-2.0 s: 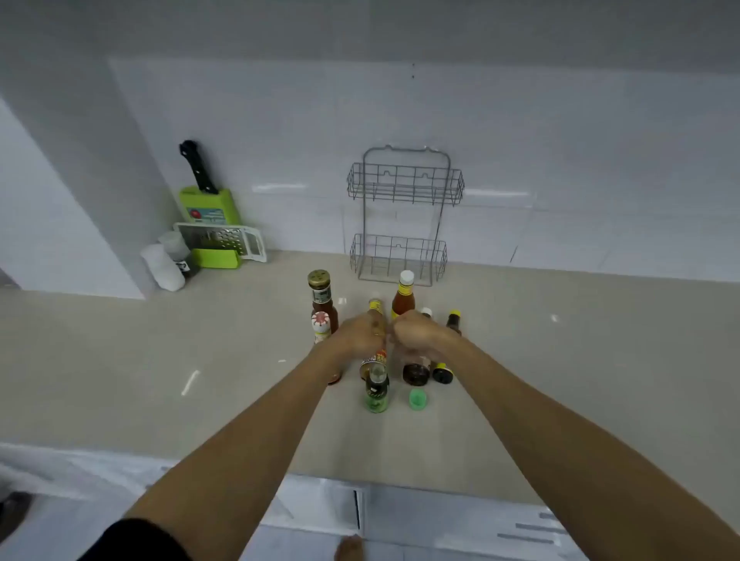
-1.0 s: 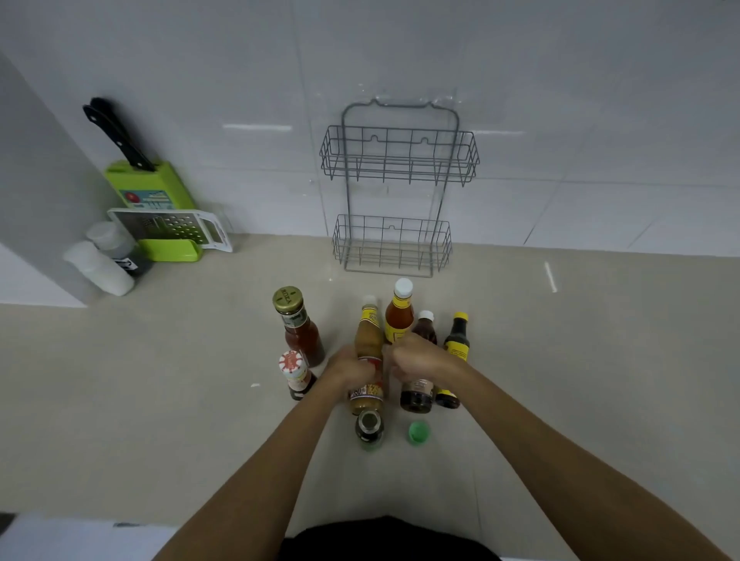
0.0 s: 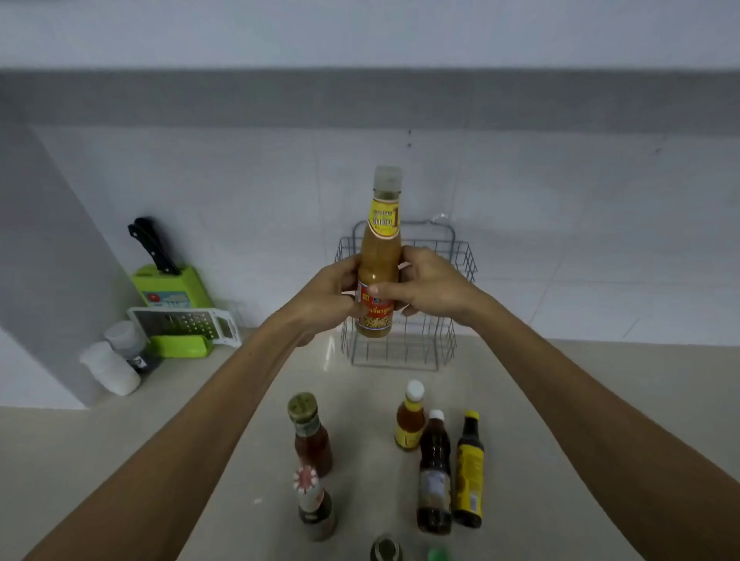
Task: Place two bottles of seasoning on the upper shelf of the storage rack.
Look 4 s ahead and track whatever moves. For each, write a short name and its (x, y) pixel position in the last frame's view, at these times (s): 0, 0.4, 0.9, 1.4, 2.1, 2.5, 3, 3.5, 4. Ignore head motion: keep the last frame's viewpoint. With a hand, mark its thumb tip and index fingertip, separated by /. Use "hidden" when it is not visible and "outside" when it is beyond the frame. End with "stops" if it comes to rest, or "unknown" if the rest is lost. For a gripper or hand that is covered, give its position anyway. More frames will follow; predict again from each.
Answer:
tall tan sauce bottle with red label: (379, 257) (369, 195) (348, 222) stops
dark brown plastic bottle with white cap: (435, 472) (435, 472) (435, 472) (435, 472) (435, 472) (433, 468) (445, 455) (428, 276) (395, 223)
left hand: (361, 317)/(379, 269) (338, 238)/(364, 194) (327, 256)/(341, 230) (331, 267)/(329, 227) (414, 413)/(419, 395) (410, 466)/(415, 469) (442, 494)/(444, 483) (432, 349)/(410, 302) (357, 264)/(324, 246)
right hand: (368, 291)/(377, 267) (354, 223)/(373, 194) (337, 249)/(355, 228) (340, 265)/(359, 249) (438, 391)/(449, 377) (418, 467)/(434, 465) (431, 457)/(443, 461) (400, 293)/(409, 285) (378, 240)/(396, 218)

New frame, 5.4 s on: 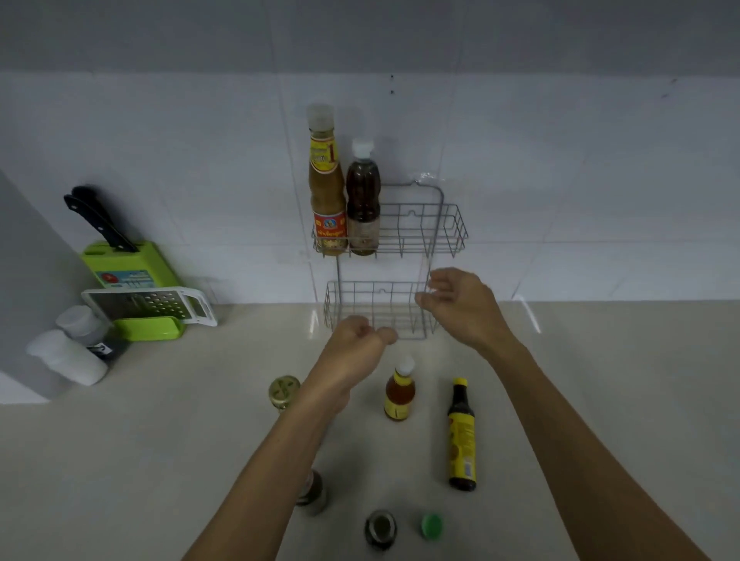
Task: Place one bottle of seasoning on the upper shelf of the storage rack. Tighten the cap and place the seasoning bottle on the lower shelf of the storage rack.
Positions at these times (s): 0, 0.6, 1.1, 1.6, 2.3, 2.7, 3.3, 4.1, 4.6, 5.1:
Maggi bottle with yellow cap and label: (461, 436) (463, 440) (454, 329) (408, 157) (395, 205) stops
red sauce bottle with gold cap: (289, 405) (289, 405) (289, 405) (289, 405) (289, 405) (289, 405) (292, 423) (293, 381) (302, 363) (317, 343)
left hand: (395, 331)/(371, 318) (426, 440)/(429, 442) (426, 353)/(438, 362) (311, 220)/(295, 204) (324, 229)/(324, 219) (316, 245)/(294, 230) (304, 456)/(304, 415) (314, 405)/(323, 380) (330, 383)/(333, 368) (353, 356)/(341, 345)
right hand: (415, 295)/(429, 275) (451, 445)/(467, 444) (442, 346)/(444, 324) (397, 186)/(413, 162) (390, 233)/(397, 203) (399, 239)/(417, 201) (266, 410)/(266, 366) (302, 333)/(261, 320) (290, 319)/(300, 293) (303, 278)/(344, 284)

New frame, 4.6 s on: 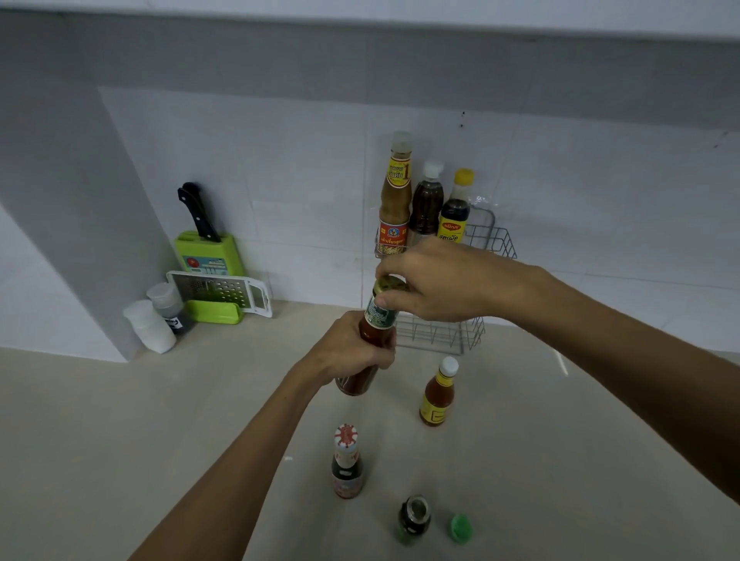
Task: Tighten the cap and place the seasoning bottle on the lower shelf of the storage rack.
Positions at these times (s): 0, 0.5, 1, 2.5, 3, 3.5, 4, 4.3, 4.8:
red sauce bottle with gold cap: (372, 337) (388, 321) (394, 330) (397, 316) (396, 300) (393, 301) (385, 306) stops
left hand: (389, 363)/(393, 350) (412, 340)/(404, 329) (417, 344)/(409, 333) (404, 343)/(407, 305) (380, 324)/(386, 290) (360, 316)/(375, 289) (360, 319)/(370, 295) (366, 322)/(373, 300) (369, 321)/(382, 312)
right hand: (374, 294)/(378, 278) (391, 260)/(417, 273) (399, 266)/(434, 273) (381, 261)/(392, 254) (385, 290)/(396, 268) (381, 296)/(391, 281) (376, 283)/(390, 276) (376, 282)/(391, 279) (381, 304)/(405, 295)

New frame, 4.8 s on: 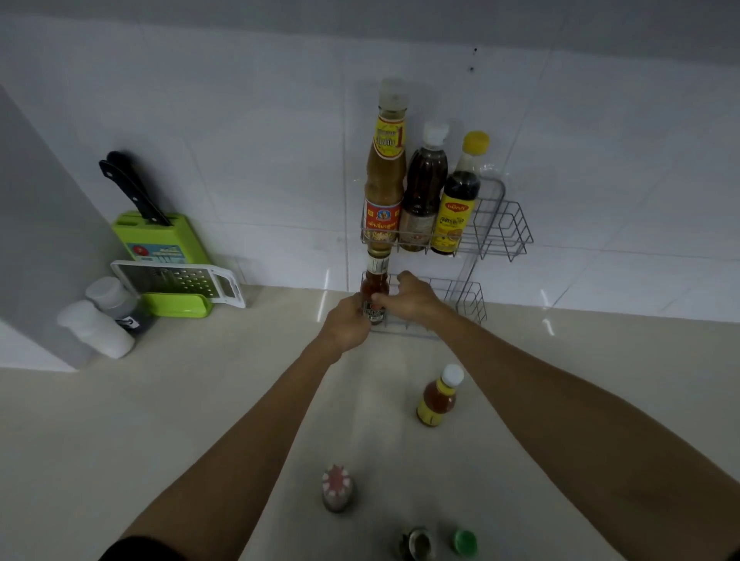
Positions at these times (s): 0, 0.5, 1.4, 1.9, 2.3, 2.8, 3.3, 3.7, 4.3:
dark bottle with red-and-white cap: (336, 488) (336, 488) (350, 483) (379, 422) (405, 378) (417, 382) (425, 338) (418, 299) (404, 294)
left hand: (358, 320)/(372, 306) (381, 366)/(383, 332) (355, 538)/(364, 521) (403, 462)/(393, 450) (423, 410)/(410, 375) (442, 411)/(430, 388) (447, 395)/(431, 343) (414, 347)/(404, 306) (378, 318)/(363, 302)
right hand: (370, 297)/(397, 282) (390, 333)/(401, 303) (346, 508)/(365, 488) (394, 357)/(429, 392) (442, 324)/(468, 357) (460, 324)/(486, 358) (430, 269)/(455, 304) (404, 314)/(415, 303) (393, 303)/(403, 291)

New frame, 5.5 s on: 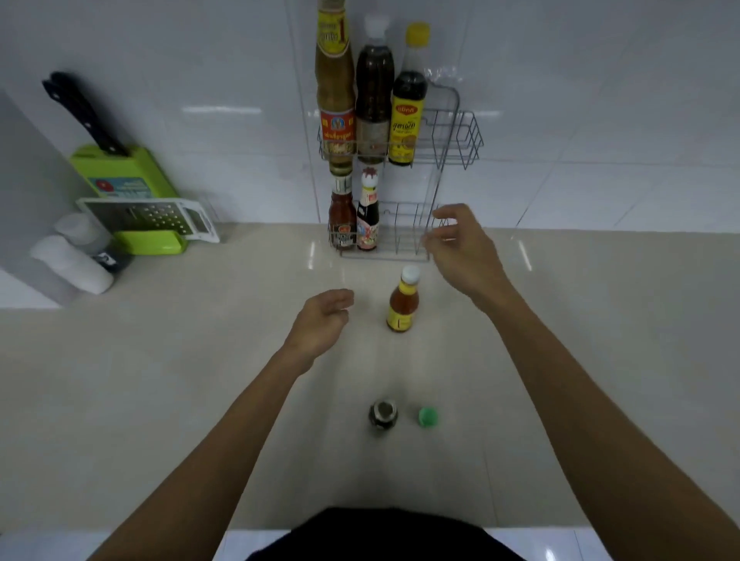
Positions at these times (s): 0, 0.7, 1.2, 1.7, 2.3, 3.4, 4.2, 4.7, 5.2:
small dark bottle with green label: (383, 416) (381, 413) (377, 379) (385, 376) (384, 352) (397, 337) (400, 358) (398, 338) (400, 348)
green bottle cap: (428, 416) (426, 414) (430, 365) (411, 353) (407, 335) (420, 311) (431, 324) (417, 294) (411, 312)
left hand: (342, 316)/(351, 294) (402, 437)/(390, 405) (397, 402)/(396, 379) (417, 397)/(405, 375) (408, 375)/(409, 346) (424, 363)/(418, 346) (428, 387)/(414, 373) (425, 362)/(419, 344) (427, 368)/(425, 354)
right hand: (425, 232)/(433, 215) (421, 430)/(424, 413) (421, 388)/(413, 337) (419, 370)/(387, 339) (398, 371)/(378, 305) (395, 324)/(418, 314) (398, 357)/(385, 316) (381, 296)/(420, 306) (401, 293)/(428, 313)

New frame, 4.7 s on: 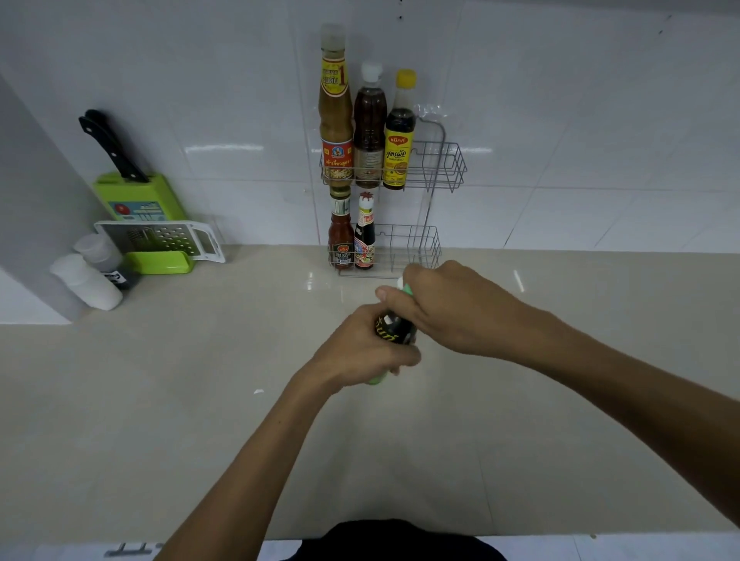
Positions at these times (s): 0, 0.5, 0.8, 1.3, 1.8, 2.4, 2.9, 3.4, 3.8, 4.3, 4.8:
small dark bottle with green label: (392, 334) (394, 340) (374, 373) (370, 363) (390, 314) (387, 226) (398, 229) (385, 250) (384, 249) (385, 241) (385, 241)
green bottle cap: (408, 290) (402, 303) (398, 312) (397, 301) (401, 275) (400, 188) (401, 212) (387, 229) (387, 229) (388, 219) (388, 219)
orange chili sauce bottle with white cap and yellow label: (398, 308) (398, 308) (398, 308) (398, 308) (398, 308) (398, 308) (398, 308) (398, 308) (398, 308) (398, 311) (386, 290)
left hand: (418, 357)/(412, 340) (419, 359)/(416, 345) (407, 400)/(408, 382) (400, 387)/(403, 371) (425, 326)/(403, 301) (410, 247)/(387, 222) (358, 266)/(364, 243) (357, 272)/(359, 248) (360, 274)/(360, 247) (395, 330)/(398, 307) (416, 317)/(399, 294)
right hand: (376, 292)/(411, 303) (394, 290)/(418, 306) (359, 311)/(387, 319) (361, 296)/(393, 310) (389, 264)/(402, 279) (383, 207)/(400, 205) (394, 228)/(398, 213) (381, 248)/(384, 238) (383, 251)/(395, 236) (397, 286)/(403, 279) (386, 250)/(398, 248)

